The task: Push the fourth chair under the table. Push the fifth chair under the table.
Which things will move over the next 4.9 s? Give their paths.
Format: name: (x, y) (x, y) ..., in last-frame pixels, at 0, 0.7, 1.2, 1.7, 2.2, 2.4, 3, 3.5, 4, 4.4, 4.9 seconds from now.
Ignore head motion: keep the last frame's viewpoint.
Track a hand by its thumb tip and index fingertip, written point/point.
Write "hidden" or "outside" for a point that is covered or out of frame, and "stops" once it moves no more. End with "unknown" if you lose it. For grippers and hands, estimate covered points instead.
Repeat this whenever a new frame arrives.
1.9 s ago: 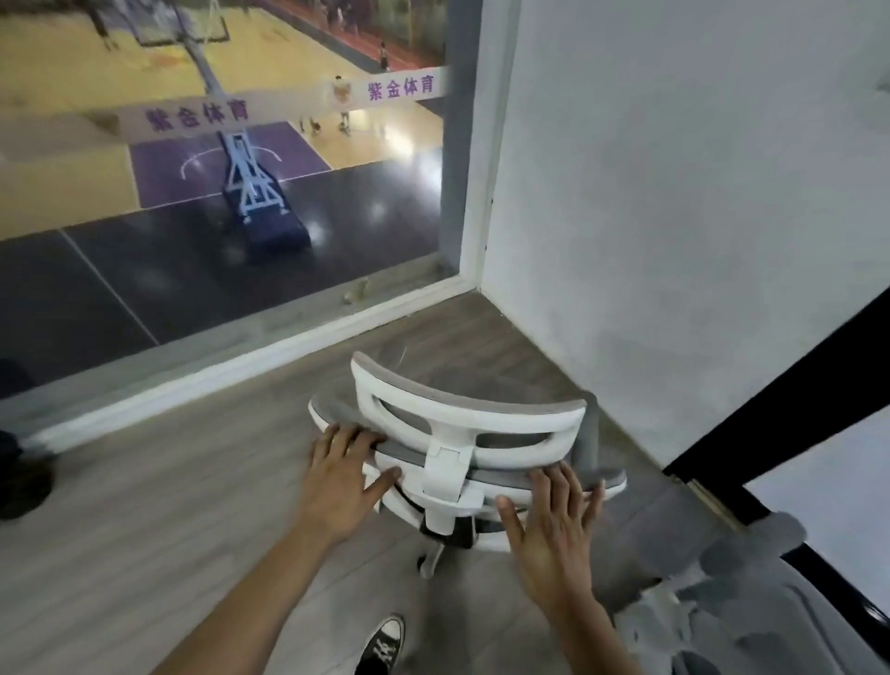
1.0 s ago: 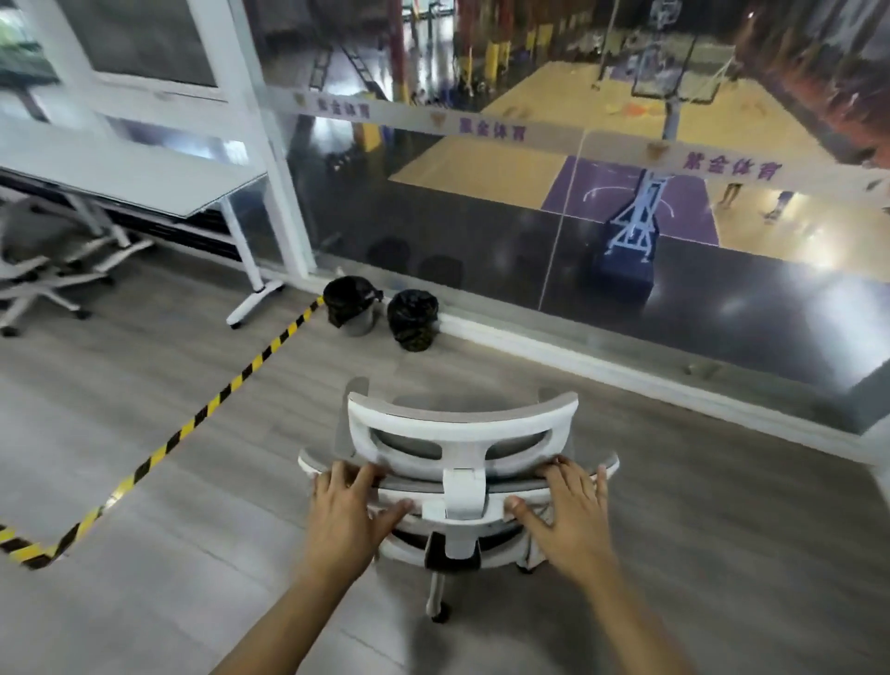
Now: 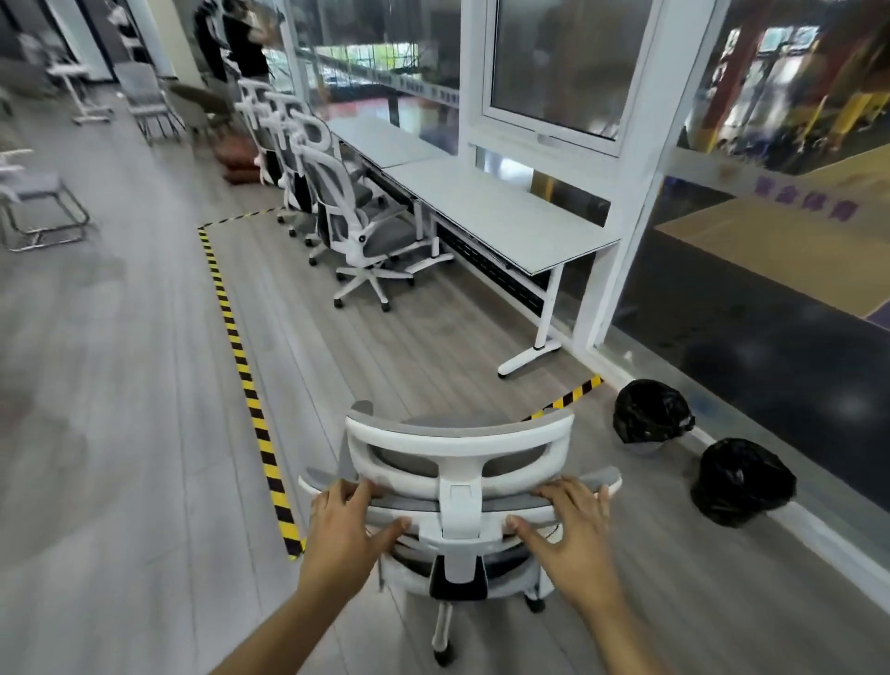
white and grey office chair: (459, 508) (354, 301) (352, 230) (354, 195) (335, 179) (331, 177) (323, 165) (429, 312) stops
left hand: (408, 515)/(386, 491) (322, 295)/(313, 290) (329, 226)/(324, 222) (336, 187)/(333, 187) (321, 175)/(320, 173) (318, 172)/(319, 170) (313, 178)/(318, 174) (311, 178)/(320, 180) (289, 234)/(304, 240) (272, 350)/(286, 363) outside
right hand: (512, 519)/(529, 496) (383, 292)/(395, 289) (375, 229)/(387, 230) (372, 193)/(382, 195) (347, 175)/(360, 181) (344, 174)/(355, 179) (339, 176)/(345, 175) (323, 188)/(333, 181) (285, 250)/(300, 246) (248, 388)/(256, 391) outside

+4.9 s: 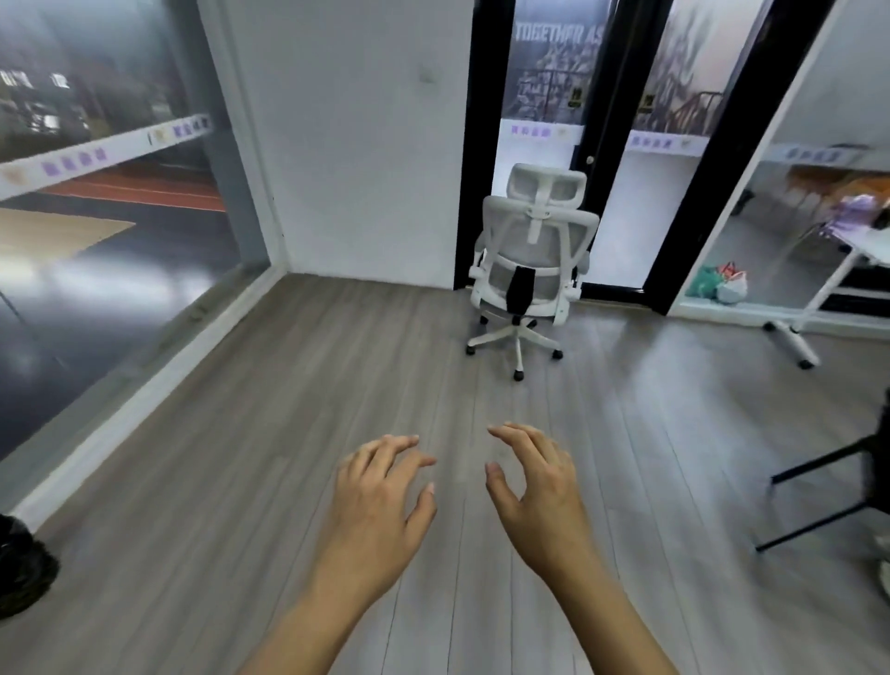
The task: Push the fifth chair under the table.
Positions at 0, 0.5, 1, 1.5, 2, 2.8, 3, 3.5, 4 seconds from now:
white and grey office chair: (528, 257) (528, 257) (528, 257) (528, 257) (526, 251) (529, 258) (518, 264) (491, 306) (458, 373)
left hand: (436, 479)/(440, 459) (543, 287)/(543, 285) (549, 208)/(548, 209) (547, 186)/(543, 187) (524, 199)/(521, 193) (547, 222)/(537, 218) (545, 231)/(534, 232) (531, 271)/(518, 282) (503, 349)/(490, 366)
right hand: (495, 455)/(494, 420) (576, 284)/(578, 266) (584, 215)/(584, 202) (580, 186)/(581, 179) (565, 206)/(562, 207) (570, 217)/(570, 219) (562, 222)/(558, 224) (531, 257)/(519, 256) (488, 317)/(471, 316)

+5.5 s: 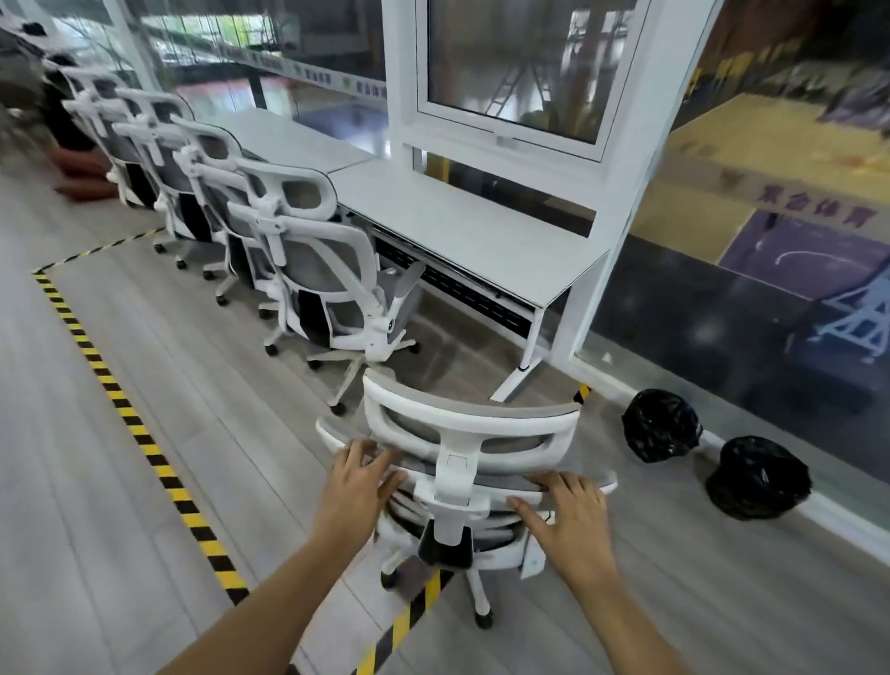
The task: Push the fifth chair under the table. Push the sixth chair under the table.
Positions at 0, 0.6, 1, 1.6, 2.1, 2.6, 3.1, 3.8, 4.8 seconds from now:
white and grey office chair: (459, 480) (442, 310) (436, 284) (407, 268) (340, 251) hidden hidden hidden hidden
left hand: (398, 468)/(395, 456) (402, 310)/(407, 303) (403, 287)/(409, 282) (375, 291)/(385, 277) (214, 249)/(222, 239) (107, 206)/(110, 202) (41, 169)/(41, 165) outside (16, 92)/(20, 92)
right hand: (513, 500)/(529, 484) (473, 336)/(488, 340) (465, 318)/(480, 320) (432, 298)/(438, 290) (252, 243)/(256, 236) (141, 203)/(144, 192) (74, 162)/(71, 153) (17, 118)/(17, 110) (44, 88)/(47, 85)

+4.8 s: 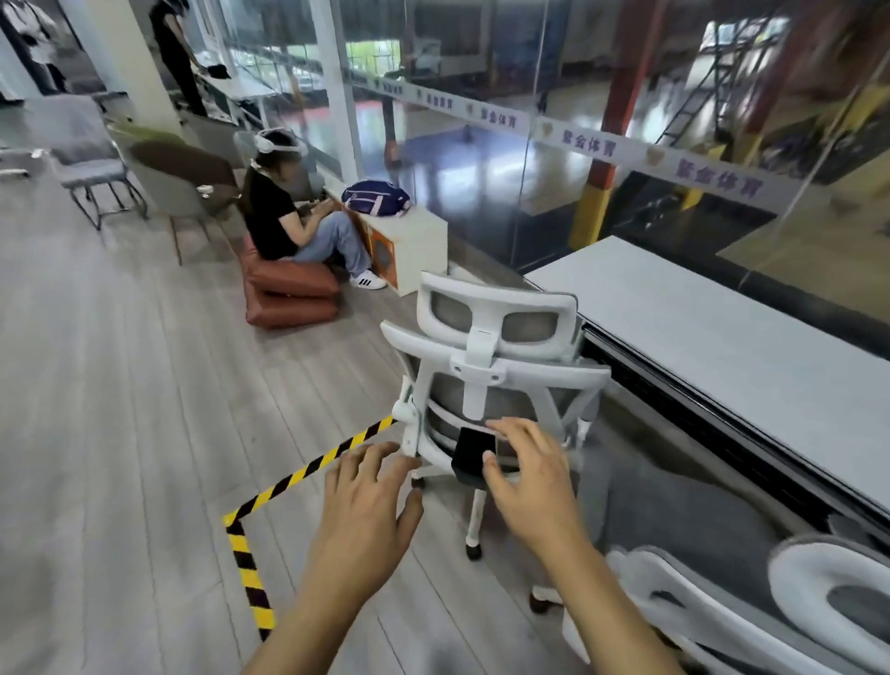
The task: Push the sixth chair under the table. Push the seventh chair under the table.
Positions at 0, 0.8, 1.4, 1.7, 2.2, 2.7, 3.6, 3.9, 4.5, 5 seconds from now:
white and grey office chair: (489, 390) (491, 381) (461, 355) (451, 337) (446, 333) (454, 336) (454, 327) (454, 321) (449, 301) (496, 373)
left hand: (412, 494)/(413, 472) (421, 343)/(427, 335) (396, 294)/(404, 291) (401, 281)/(404, 275) (397, 278)/(401, 272) (412, 280)/(410, 270) (412, 269)/(414, 260) (411, 268)/(413, 260) (407, 289)/(414, 284) (465, 365)/(482, 359)
right hand: (489, 454)/(487, 425) (528, 358)/(538, 359) (464, 330)/(480, 338) (443, 315)/(470, 321) (434, 308)/(459, 319) (454, 309)/(477, 313) (446, 297)/(470, 305) (446, 296)/(466, 302) (451, 311)/(465, 301) (497, 390)/(517, 380)

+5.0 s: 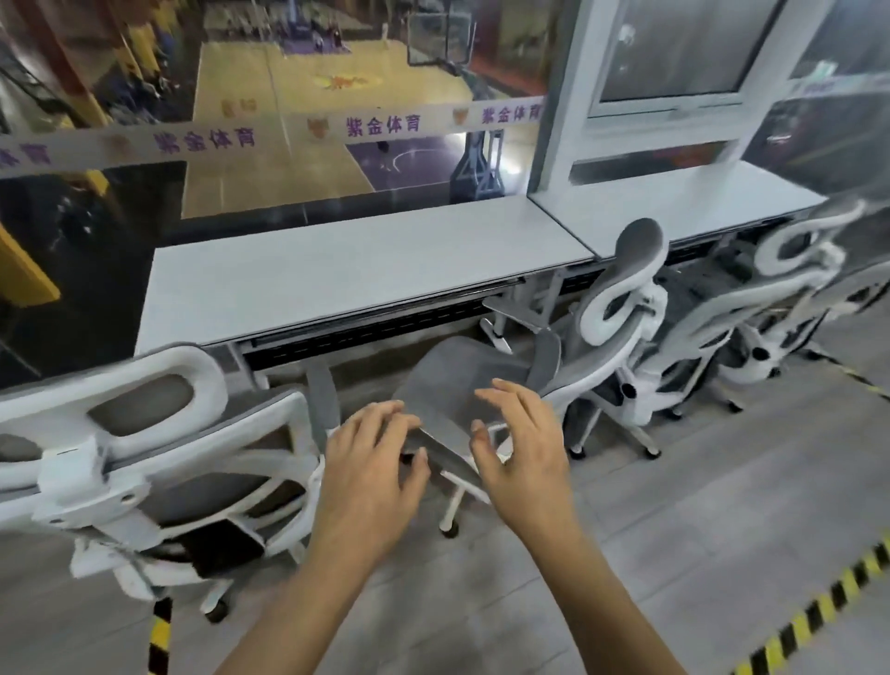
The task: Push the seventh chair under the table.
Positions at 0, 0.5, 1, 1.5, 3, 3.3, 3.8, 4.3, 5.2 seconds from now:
white and grey office chair: (549, 376) (549, 376) (542, 374) (544, 368) (487, 382) (474, 384) (490, 396) stops
left hand: (417, 454)/(416, 430) (665, 432)/(652, 415) (655, 385)/(630, 356) (630, 391)/(615, 358) (510, 349)/(484, 349) (523, 352)/(511, 343) (754, 338)/(746, 333) (840, 298)/(831, 294) (793, 275)/(760, 281)
right hand: (480, 426)/(481, 399) (710, 393)/(704, 367) (711, 330)/(705, 311) (676, 288)/(665, 279) (599, 326)/(595, 318) (623, 327)/(615, 313) (797, 316)/(788, 299) (872, 280)/(867, 267) (832, 250)/(827, 250)

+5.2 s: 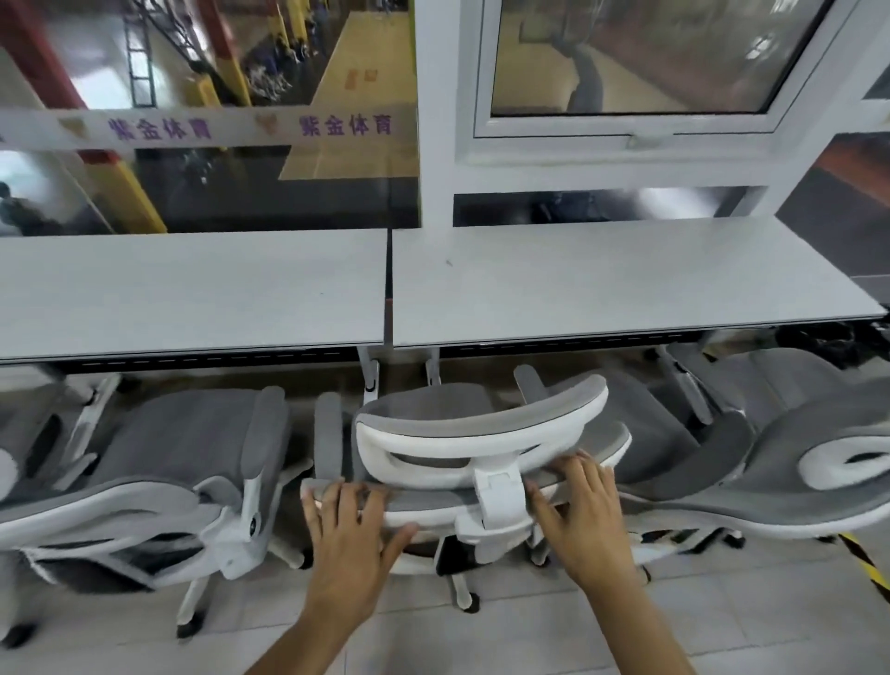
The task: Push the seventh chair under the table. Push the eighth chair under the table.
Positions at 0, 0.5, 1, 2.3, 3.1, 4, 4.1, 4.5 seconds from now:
white and grey office chair: (751, 459) (751, 459) (751, 459) (733, 466) (755, 484) (725, 444) (725, 438) (704, 440)
white and grey office chair: (793, 379) (793, 379) (793, 379) (793, 379) (793, 379) (793, 379) (793, 379) outside
white and grey office chair: (466, 480) (454, 463) (429, 451) (475, 473) stops
left hand: (410, 520)/(388, 500) (378, 475)/(362, 452) (441, 520)/(439, 503) (880, 529)/(831, 504) outside/(861, 501) outside/(870, 435) outside outside
right hand: (531, 486)/(550, 476) (497, 464)/(518, 453) (587, 505)/(584, 476) outside outside outside outside outside

